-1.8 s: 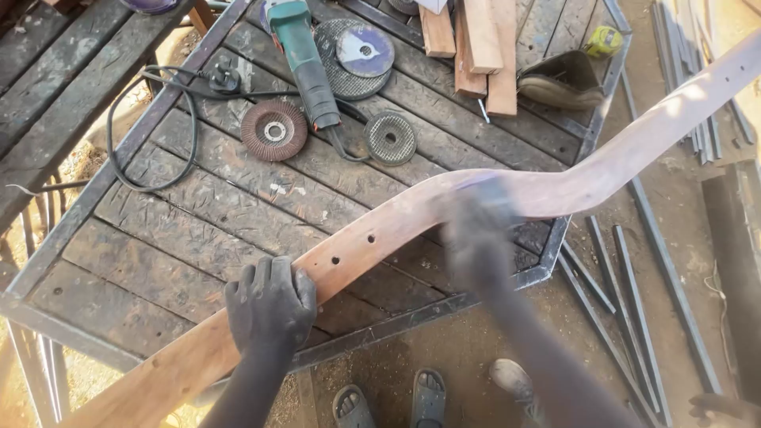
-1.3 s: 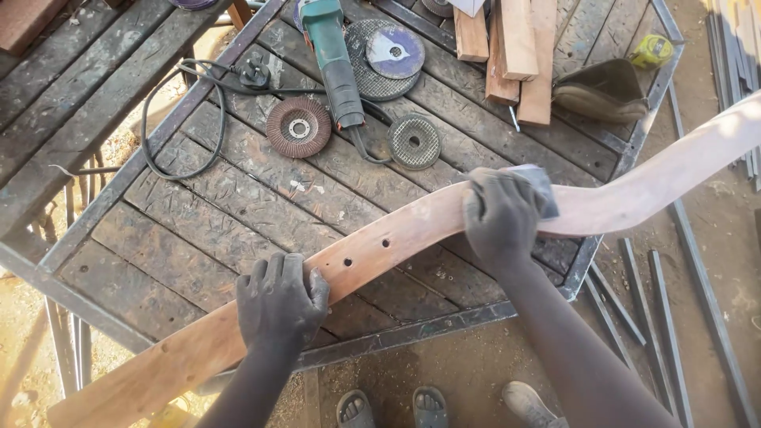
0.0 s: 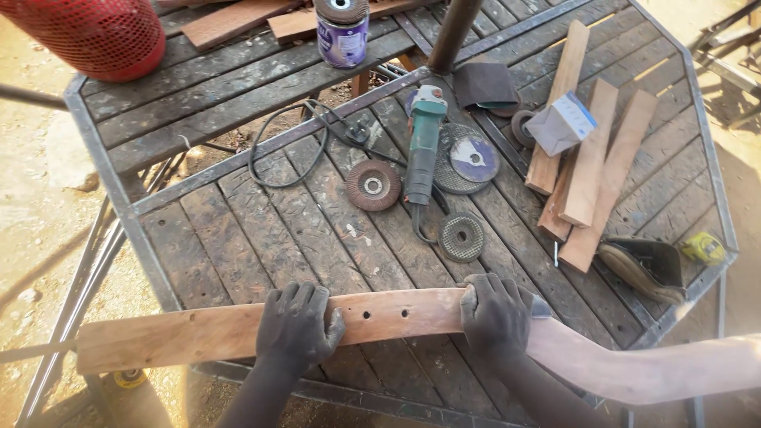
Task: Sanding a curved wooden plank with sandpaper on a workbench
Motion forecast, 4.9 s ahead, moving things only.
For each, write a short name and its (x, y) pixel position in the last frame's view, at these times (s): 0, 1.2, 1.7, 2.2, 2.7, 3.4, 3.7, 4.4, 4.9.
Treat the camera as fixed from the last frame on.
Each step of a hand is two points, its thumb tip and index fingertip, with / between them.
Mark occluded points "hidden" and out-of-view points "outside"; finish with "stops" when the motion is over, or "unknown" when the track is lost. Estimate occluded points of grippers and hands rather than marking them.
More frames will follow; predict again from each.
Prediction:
long curved wooden plank: (452, 310) hidden hidden hidden (435, 301) (439, 301) (441, 305) (454, 302) (441, 304)
folded sandpaper piece with purple edge: (533, 306) hidden hidden hidden (531, 303) (535, 308) (499, 298) (323, 314) (303, 319)

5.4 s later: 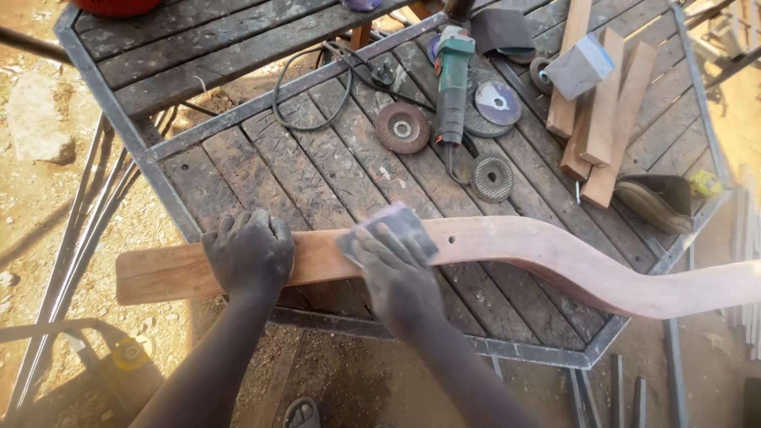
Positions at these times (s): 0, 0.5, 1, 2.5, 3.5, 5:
long curved wooden plank: (493, 237) (477, 246) (470, 243) (415, 248) (237, 252) (331, 271)
folded sandpaper piece with purple edge: (390, 235) (342, 248) (237, 260) (284, 262) (284, 249) (180, 262)
left hand: (275, 220)/(269, 235) (245, 227)/(238, 249) (151, 245)/(167, 258) (119, 246)/(135, 259) (104, 253)/(143, 261) (111, 258)/(141, 249)
right hand: (370, 264)/(366, 241) (314, 279)/(312, 249) (217, 297)/(202, 264) (312, 296)/(250, 276) (299, 273)/(262, 267) (204, 278)/(158, 265)

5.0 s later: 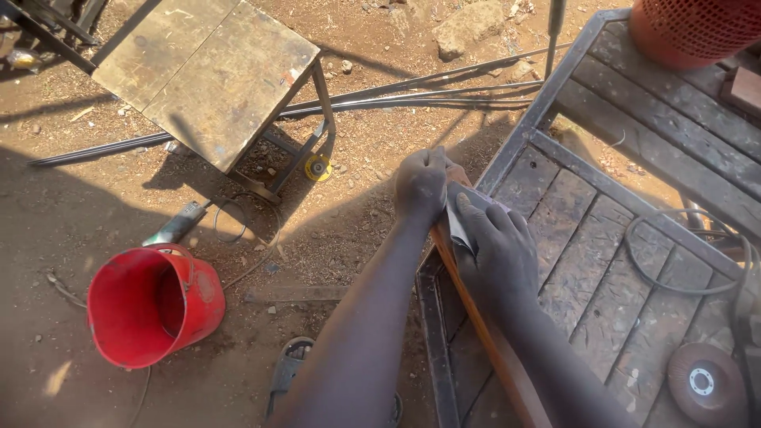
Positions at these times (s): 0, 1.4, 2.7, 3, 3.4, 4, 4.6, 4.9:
long curved wooden plank: (499, 357) (506, 365) (520, 368) (514, 358) (505, 366) outside (492, 276) (551, 350)
folded sandpaper piece with purple edge: (466, 214) (470, 226) (475, 211) (466, 204) (484, 236) (502, 273) (553, 357) (488, 257)
left hand: (439, 152)/(450, 168) (435, 147)/(446, 166) (443, 156)/(454, 180) (442, 160)/(451, 179) (448, 158)/(453, 182) (436, 148)/(450, 179) (414, 154)/(454, 170) (403, 155)/(440, 170)
right hand: (455, 239)/(458, 198) (468, 252)/(465, 216) (469, 229)/(470, 183) (466, 229)/(470, 187) (465, 247)/(474, 212) (476, 301)/(478, 263) (520, 386)/(526, 339) (462, 283)/(462, 248)

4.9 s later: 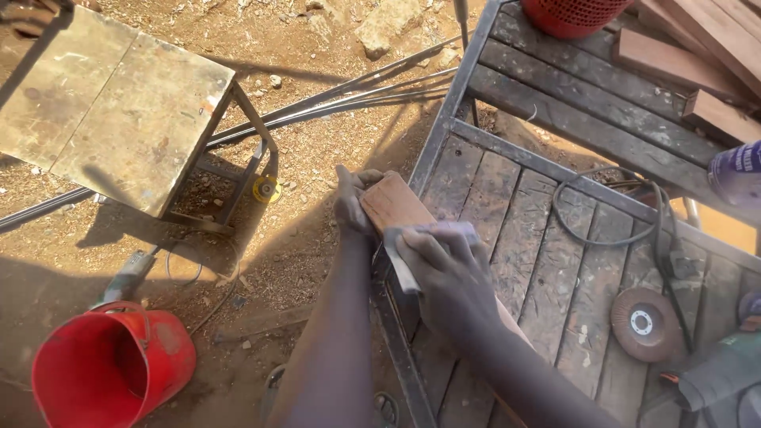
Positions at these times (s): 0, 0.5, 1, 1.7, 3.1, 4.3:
long curved wooden plank: (505, 321) (534, 360) (508, 326) (506, 321) (516, 344) (568, 411)
folded sandpaper piece with purple edge: (426, 246) (443, 274) (399, 239) (387, 225) (418, 260) (466, 322)
left hand: (333, 162)/(372, 171) (339, 171)/(374, 183) (342, 175)/(375, 183) (345, 177)/(382, 184) (347, 178)/(377, 187) (456, 312)/(437, 330)
right hand: (406, 277)/(400, 243) (436, 298)/(415, 264) (398, 263)/(377, 236) (380, 246)/(364, 214) (419, 284)/(397, 234) (470, 318)/(458, 316)

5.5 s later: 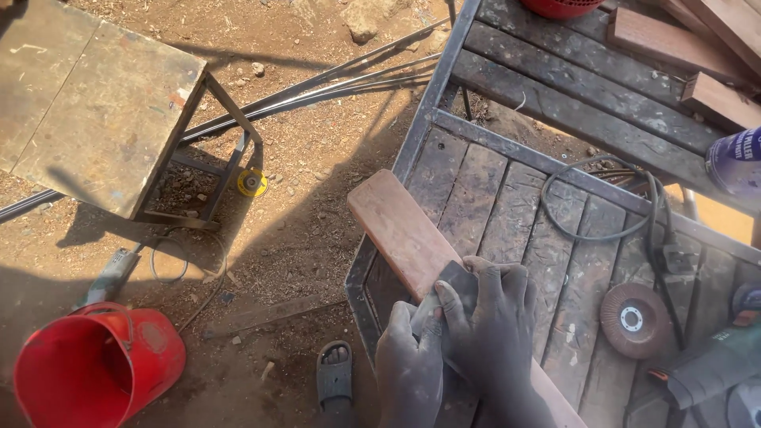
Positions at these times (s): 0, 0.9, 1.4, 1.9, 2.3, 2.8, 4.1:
long curved wooden plank: (549, 398) (539, 396) (534, 386) (536, 372) (537, 382) (529, 375) (480, 382)
folded sandpaper piece with purple edge: (454, 291) (431, 290) (416, 264) (426, 296) (424, 312) (405, 292) (420, 283)
left hand: (438, 310)/(427, 334) (408, 300)/(409, 329) (394, 283)/(396, 315) (405, 309)/(406, 342) (338, 212)/(324, 207) (366, 146)/(367, 149) (367, 166)/(383, 160)
right hand: (443, 294)/(466, 265) (418, 285)/(444, 253) (404, 269)/(432, 235) (409, 299)/(447, 249) (421, 289)/(452, 276) (392, 257)/(427, 254) (416, 242)/(439, 222)

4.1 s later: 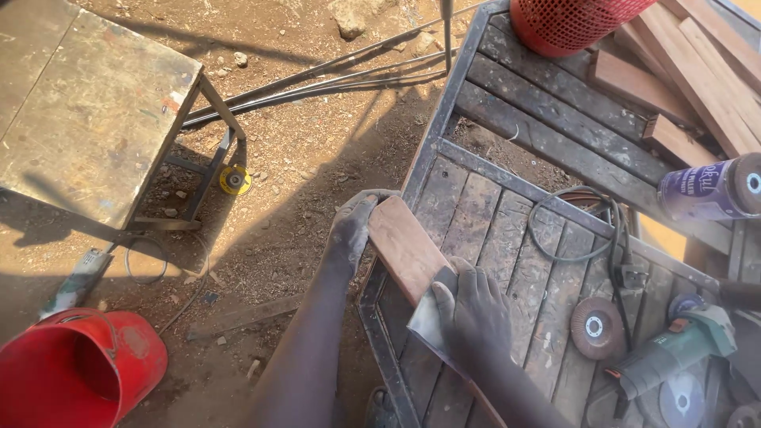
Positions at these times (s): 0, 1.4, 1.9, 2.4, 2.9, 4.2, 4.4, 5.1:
long curved wooden plank: (487, 402) outside outside outside outside outside outside outside
folded sandpaper piece with purple edge: (434, 311) outside outside outside outside outside outside (569, 423)
left hand: (384, 199)/(399, 194) (392, 197)/(381, 210) (477, 279)/(457, 270) (548, 396)/(516, 380) (553, 395)/(519, 385) (542, 380)/(521, 374) (543, 385)/(517, 378) (546, 389)/(515, 379)
right hand: (432, 276)/(450, 255) outside outside outside outside outside outside outside

